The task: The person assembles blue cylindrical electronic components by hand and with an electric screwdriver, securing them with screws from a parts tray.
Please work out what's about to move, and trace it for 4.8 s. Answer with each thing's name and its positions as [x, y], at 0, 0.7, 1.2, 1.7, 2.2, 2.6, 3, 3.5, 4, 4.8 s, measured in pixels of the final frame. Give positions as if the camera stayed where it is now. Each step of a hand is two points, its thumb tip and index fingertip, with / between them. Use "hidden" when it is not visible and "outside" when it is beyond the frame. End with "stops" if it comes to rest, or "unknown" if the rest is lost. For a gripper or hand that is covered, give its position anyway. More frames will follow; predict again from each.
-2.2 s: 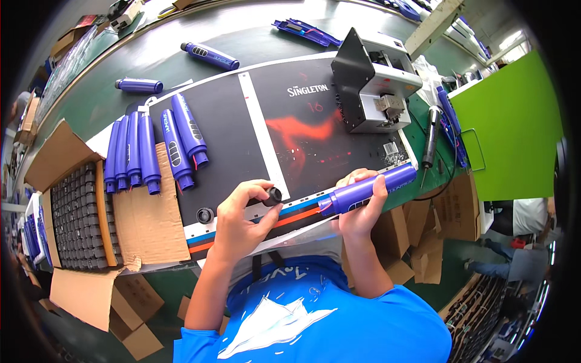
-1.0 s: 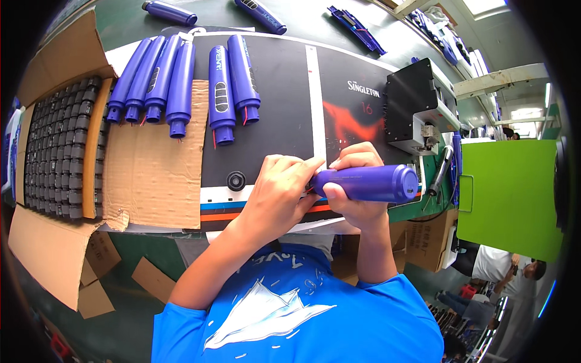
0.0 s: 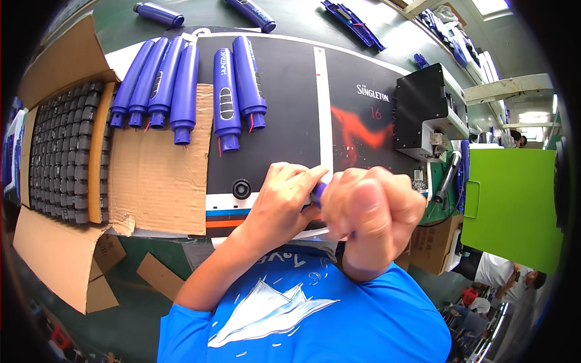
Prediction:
blue cylindrical handle: [321, 192] [353, 195] [379, 204] [246, 2] outside stops
bunch of blue housing shells: [353, 25] [353, 25] [353, 25] [353, 25] [287, 15] [326, 65] [360, 185] [466, 180] [473, 159] [495, 175]
blue cylindrical handle: [250, 82] [250, 82] [250, 82] [250, 82] [250, 82] [250, 82] [250, 82] [250, 82] [250, 82] [299, 81]
left hand: [317, 205]/[325, 169] [313, 202]/[326, 171] [342, 223]/[365, 189] [276, 12]/outside [291, 16]/[321, 10] [340, 77]/[382, 80] [356, 202]/[390, 192] [318, 216]/[330, 202] [327, 216]/[335, 205] [200, 161]/[226, 170]
right hand: [370, 179]/[354, 217] [413, 170]/[401, 200] [434, 187]/[426, 202] [364, 198]/[370, 188] [358, 192]/[360, 187] [378, 183]/[366, 164] [379, 224]/[373, 180] [469, 187]/[470, 179] [475, 177]/[477, 173] [353, 190]/[354, 185]

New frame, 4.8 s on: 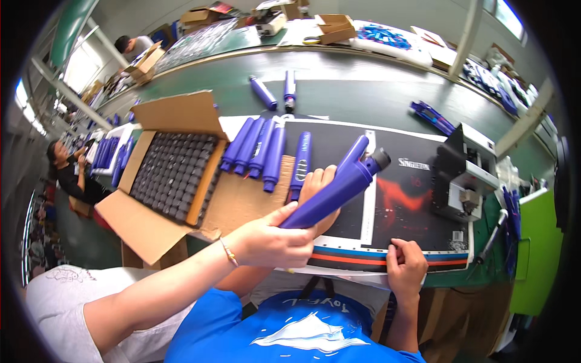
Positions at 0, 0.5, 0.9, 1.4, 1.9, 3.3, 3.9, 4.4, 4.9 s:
blue handle with black cap: [334, 193] [357, 207] [360, 223] [349, 258] [342, 246] [378, 270] [351, 256] [358, 257] [375, 276]
black electric screwdriver: [491, 238] [491, 238] [491, 238] [496, 242] [543, 247] [497, 297] [521, 187] [516, 250] [483, 306]
blue cylindrical handle: [350, 158] [360, 166] stops
left hand: [280, 205]/[296, 215] [346, 209]/[354, 187] [352, 201]/[371, 198] [358, 256]/[364, 240] [349, 234]/[353, 222] [389, 276]/[398, 242] [364, 257]/[367, 228] [372, 254]/[371, 222] [392, 278]/[396, 239]
right hand: [393, 248]/[394, 243] [359, 209]/[363, 201] [358, 235]/[373, 208] [489, 244]/[495, 247] [547, 241]/[552, 231] [514, 336]/[512, 292] [514, 168]/[505, 177] [530, 266]/[510, 238] [489, 359]/[496, 302]

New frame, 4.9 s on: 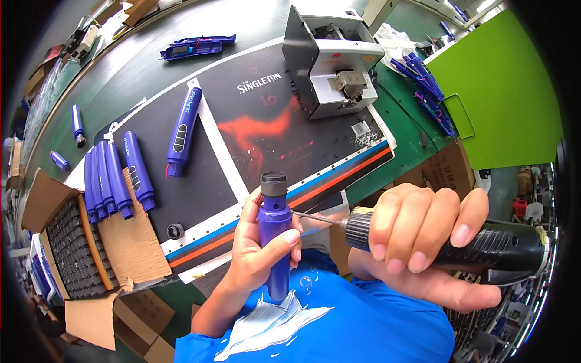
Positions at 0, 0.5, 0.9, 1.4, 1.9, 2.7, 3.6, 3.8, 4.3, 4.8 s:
bunch of blue housing shells: [197, 47] [197, 47] [197, 47] [197, 47] [197, 47] outside [409, 86] stops
blue handle with black cap: [276, 238] [279, 240] [273, 237] [185, 211] [108, 116] [87, 123] stops
black electric screwdriver: [445, 243] [422, 259] [416, 290] [444, 197] [419, 212] [403, 209] [424, 195] [435, 162] [409, 117] [385, 121]
left hand: [293, 234]/[274, 182] [300, 231]/[275, 183] [293, 230]/[258, 182] [199, 191]/[188, 155] [111, 100]/[99, 88] [199, 12]/outside [372, 184]/[389, 172] [296, 187]/[296, 168] [287, 201]/[286, 180] [168, 225]/[166, 217]
right hand: [488, 309]/[466, 234] [433, 339]/[424, 250] [390, 327]/[370, 248] [453, 187]/[434, 175] [394, 204]/[394, 202] [366, 208]/[365, 209] [409, 195]/[408, 179] [429, 160]/[420, 146] [406, 105]/[397, 113] [395, 121]/[395, 128]

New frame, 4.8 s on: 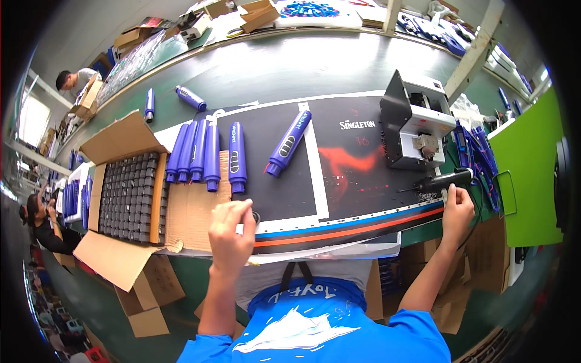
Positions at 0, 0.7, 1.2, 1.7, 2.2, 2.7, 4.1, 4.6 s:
black round cap: [253, 218] [342, 197] hidden hidden hidden [362, 175] stops
row of black caps: hidden [132, 205] [132, 205] [143, 193] [154, 202] [295, 212] [308, 211] [313, 209]
black round cap: hidden hidden hidden hidden hidden hidden [355, 200] [369, 196]
left hand: [247, 210]/[249, 203] [276, 203]/[272, 184] [151, 228]/[143, 229] [158, 225]/[150, 221] [160, 234]/[150, 220] [261, 231]/[265, 212] [241, 230]/[239, 208] [257, 224]/[259, 203]
right hand: [453, 184]/[452, 191] [339, 204]/[341, 189] [231, 189]/[227, 185] [166, 164]/[154, 164] [200, 171]/[178, 167] [344, 216]/[334, 201] [360, 209]/[354, 189] [338, 235]/[344, 216]

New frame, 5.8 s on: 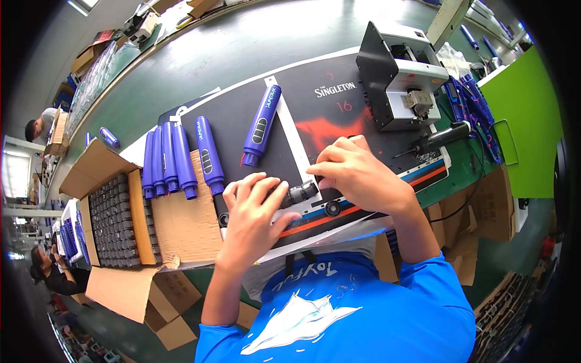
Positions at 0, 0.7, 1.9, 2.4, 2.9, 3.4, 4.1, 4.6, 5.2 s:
blue cylindrical handle: [261, 125] [261, 125] [261, 125] [261, 125] [261, 125] [261, 125] [263, 124] [384, 168] [414, 203]
black round cap: hidden [309, 174] [310, 159] stops
black round cap: hidden hidden [299, 199] [302, 197] [296, 191] [295, 174] hidden hidden [338, 173]
left hand: [289, 212]/[283, 186] [268, 224]/[265, 202] [271, 210]/[268, 192] [287, 216]/[287, 195] [271, 196]/[265, 179] [262, 191]/[255, 178] [265, 150]/[252, 131] [355, 201]/[345, 157] [302, 211]/[299, 194]
right hand: [325, 185]/[315, 172] [324, 172]/[316, 165] [306, 208]/[302, 194] [308, 171]/[310, 165] [301, 199]/[290, 185] [298, 187]/[288, 173] [297, 205]/[295, 195] [420, 192]/[400, 154] [444, 198]/[443, 182]

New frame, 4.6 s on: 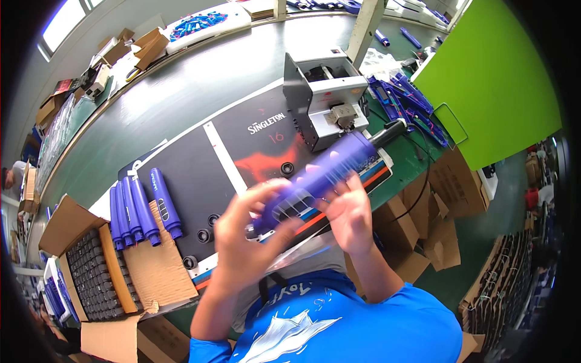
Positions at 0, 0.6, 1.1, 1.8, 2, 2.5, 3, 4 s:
blue cylindrical handle: [313, 184] [356, 208] [359, 211] [313, 248] [292, 228] [271, 221] [259, 221] [302, 215]
black round cap: hidden hidden [252, 225] [228, 234] [219, 237] stops
left hand: [294, 220]/[274, 183] [257, 240]/[250, 225] [262, 236]/[250, 218] [267, 245]/[268, 243] [254, 218]/[253, 212] [247, 221]/[252, 217] [263, 228]/[272, 192] [242, 227]/[258, 188]
right hand: [351, 197]/[329, 168] [385, 195]/[380, 182] [387, 200]/[381, 187] [332, 261]/[339, 242] [301, 227]/[317, 214] [270, 211]/[282, 200] [251, 218]/[255, 205] [329, 217]/[327, 202]

